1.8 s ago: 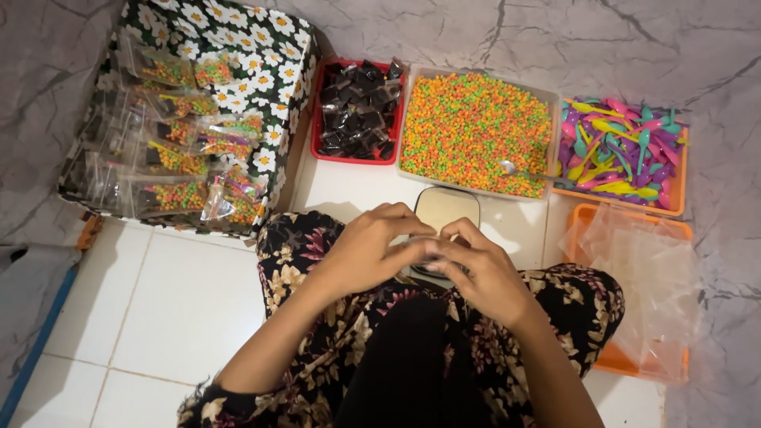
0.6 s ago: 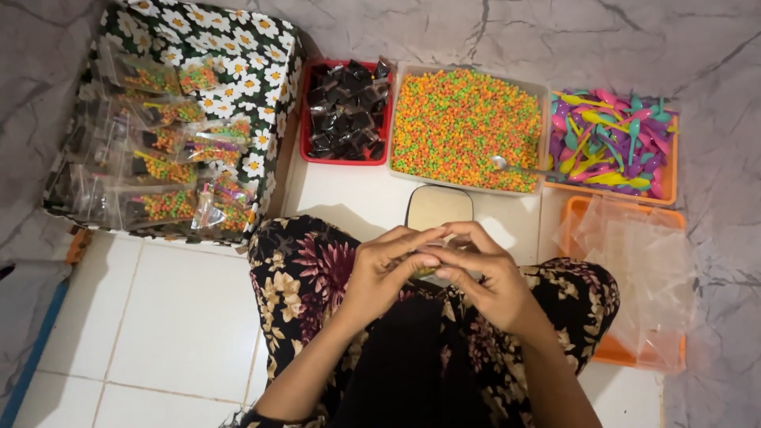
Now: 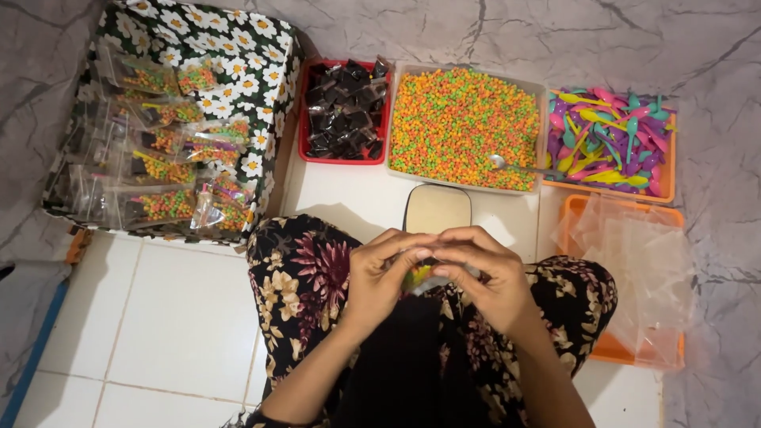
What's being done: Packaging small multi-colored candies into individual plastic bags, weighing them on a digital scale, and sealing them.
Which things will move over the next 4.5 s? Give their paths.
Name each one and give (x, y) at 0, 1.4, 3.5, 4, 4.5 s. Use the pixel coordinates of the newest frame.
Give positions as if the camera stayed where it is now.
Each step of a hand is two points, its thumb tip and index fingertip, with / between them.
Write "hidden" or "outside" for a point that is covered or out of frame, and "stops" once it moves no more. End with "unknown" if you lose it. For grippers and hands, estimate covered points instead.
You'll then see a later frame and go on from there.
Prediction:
clear candy bag with yellow spoon: (423, 271) (434, 279) (162, 97) (186, 113) (177, 110)
left hand: (428, 252)/(433, 239) (441, 264)/(440, 256) (164, 102)/(154, 92) (152, 106)/(125, 96) (310, 218)/(303, 220)
right hand: (436, 267)/(428, 246) (448, 265)/(463, 247) unknown

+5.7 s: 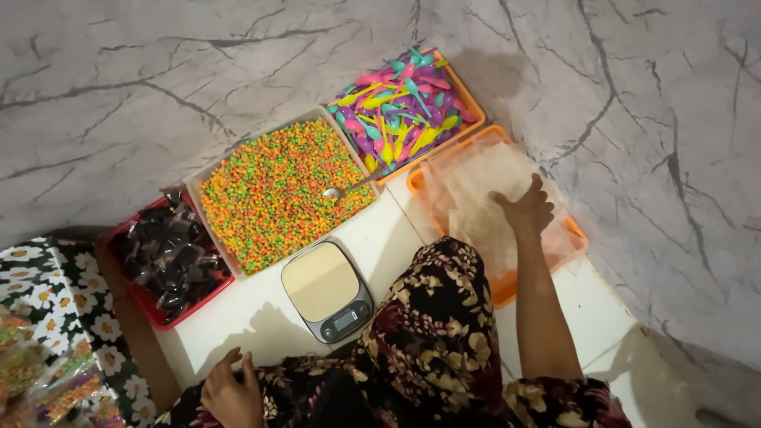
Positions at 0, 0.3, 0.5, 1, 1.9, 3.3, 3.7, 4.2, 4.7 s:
clear zip bag: hidden (509, 180) (510, 180) (367, 279) (271, 394) (266, 403) (277, 376) (308, 363) (343, 258)
left hand: (246, 354)/(237, 351) (245, 358)/(238, 355) (243, 357)/(238, 354) (282, 353)/(271, 329) (220, 372)/(200, 346) (298, 410)/(249, 353) (266, 415)/(268, 368) (339, 386)/(320, 324) (368, 272)/(357, 242)
right hand: (490, 192)/(537, 176) (499, 201)/(545, 173) (518, 196)/(539, 175) (377, 307)/(377, 270) (302, 375)/(292, 374) (273, 390)/(277, 392) (296, 401)/(306, 399) (318, 371)/(324, 383) (355, 262)/(362, 261)

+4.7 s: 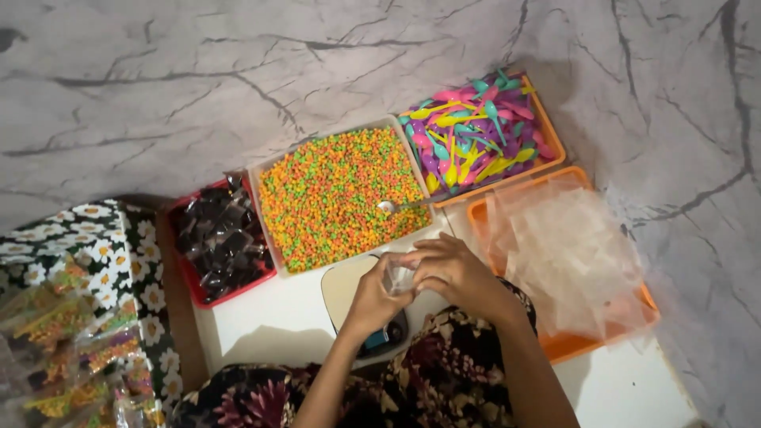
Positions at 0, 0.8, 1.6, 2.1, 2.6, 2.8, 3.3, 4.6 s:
clear zip bag: (398, 277) (413, 227) (368, 307) (311, 384) (315, 385) (339, 353) (317, 279) (325, 213)
small purple plastic spoon: hidden hidden (390, 286) (302, 391) (316, 388) (342, 354) (316, 278) hidden
metal spoon: (410, 203) (410, 203) (410, 203) (410, 203) (410, 203) (410, 203) (412, 199) (321, 197)
left hand: (421, 296)/(414, 263) (437, 242)/(413, 205) (396, 342)/(382, 281) (339, 407)/(354, 352) (334, 427)/(344, 359) (351, 376)/(350, 316) (336, 287)/(314, 251) (347, 225)/(313, 191)
right hand: (412, 286)/(419, 286) (443, 192)/(449, 182) (430, 267)/(409, 272) (318, 379)/(262, 370) (331, 385)/(265, 345) (349, 351)/(300, 300) (440, 188)/(453, 174) (324, 197)/(314, 190)

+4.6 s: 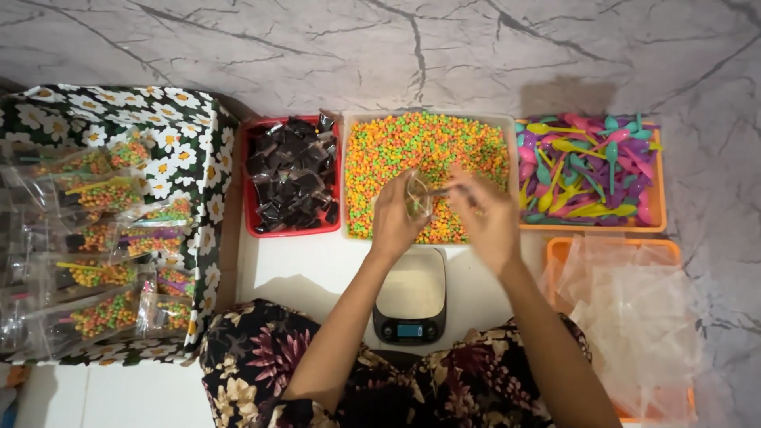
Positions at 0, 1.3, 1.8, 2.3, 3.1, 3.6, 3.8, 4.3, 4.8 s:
clear zip bag: (417, 199) (402, 192) (393, 191) (377, 219) (419, 188) (382, 194) (377, 194) (397, 191) (406, 186)
metal spoon: (447, 189) (473, 172) (497, 185) (457, 217) (449, 185) (494, 207) (479, 207) (480, 182) (480, 176)
left hand: (433, 219)/(415, 172) (415, 214)/(397, 167) (412, 205)/(393, 168) (401, 236)/(377, 193) (428, 206)/(419, 158) (379, 176)/(381, 147) (395, 193)/(383, 156) (417, 216)/(400, 167) (432, 208)/(412, 156)
right hand: (449, 190)/(444, 180) (515, 161)/(516, 146) (527, 190)/(528, 170) (481, 211)/(480, 202) (462, 190)/(460, 163) (513, 206)/(514, 195) (499, 204)/(498, 194) (528, 180)/(529, 165) (510, 196)/(512, 173)

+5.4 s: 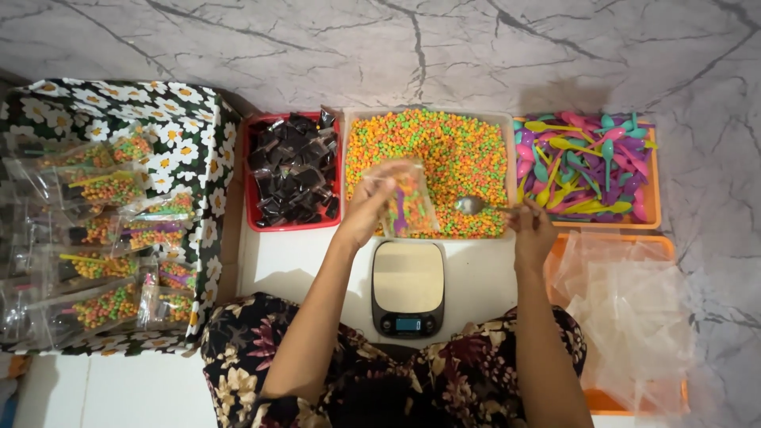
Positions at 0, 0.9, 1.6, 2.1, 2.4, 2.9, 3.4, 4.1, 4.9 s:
clear zip bag: (402, 200) (408, 218) (410, 221) (401, 206) (397, 231) (392, 279) (417, 291) (407, 282) (410, 283)
small purple plastic spoon: (400, 210) (399, 226) (402, 227) (393, 215) (385, 240) (383, 304) (404, 304) (399, 289) (399, 297)
metal spoon: (495, 208) (465, 180) (472, 188) (497, 191) (491, 205) stops
left hand: (396, 174)/(411, 158) (412, 200)/(405, 213) (416, 190)/(430, 203) (394, 181)/(407, 175) (392, 195)/(400, 197) (388, 249)/(396, 242) (309, 301)/(307, 299) (328, 321)/(316, 296) (329, 312)/(320, 288)
right hand: (526, 207)/(526, 199) (519, 175)/(506, 169) (523, 167)/(515, 155) (535, 194)/(539, 181) (510, 215)/(541, 191) (423, 268)/(416, 260) (461, 282)/(462, 279) (452, 284)/(451, 273) (474, 280)/(476, 270)

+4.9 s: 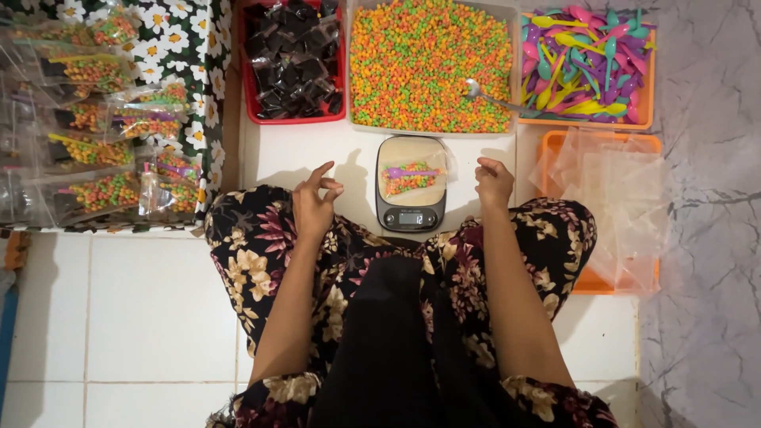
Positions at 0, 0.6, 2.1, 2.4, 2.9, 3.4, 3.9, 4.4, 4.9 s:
clear zip bag: (415, 176) (414, 177) (340, 72) (337, 76) (340, 75) (364, 117) (372, 176) (380, 201) (384, 211)
small dark chocolate sachet: hidden hidden hidden hidden (286, 48) (361, 109) (373, 176) (379, 200) (381, 211)
left hand: (341, 187)/(333, 163) (344, 185)/(339, 185) (271, 50)/(270, 33) (279, 38)/(282, 33) (301, 49)/(301, 48) (349, 99)/(354, 94) (366, 168)/(364, 168) (364, 197)/(359, 193) (368, 202)/(369, 193)
right hand: (477, 169)/(480, 160) (446, 182)/(452, 175) (368, 95)/(365, 89) (361, 93)/(359, 87) (355, 86)/(358, 78) (379, 139)/(390, 131) (383, 183)/(395, 182) (391, 202)/(399, 214) (391, 211)/(398, 229)

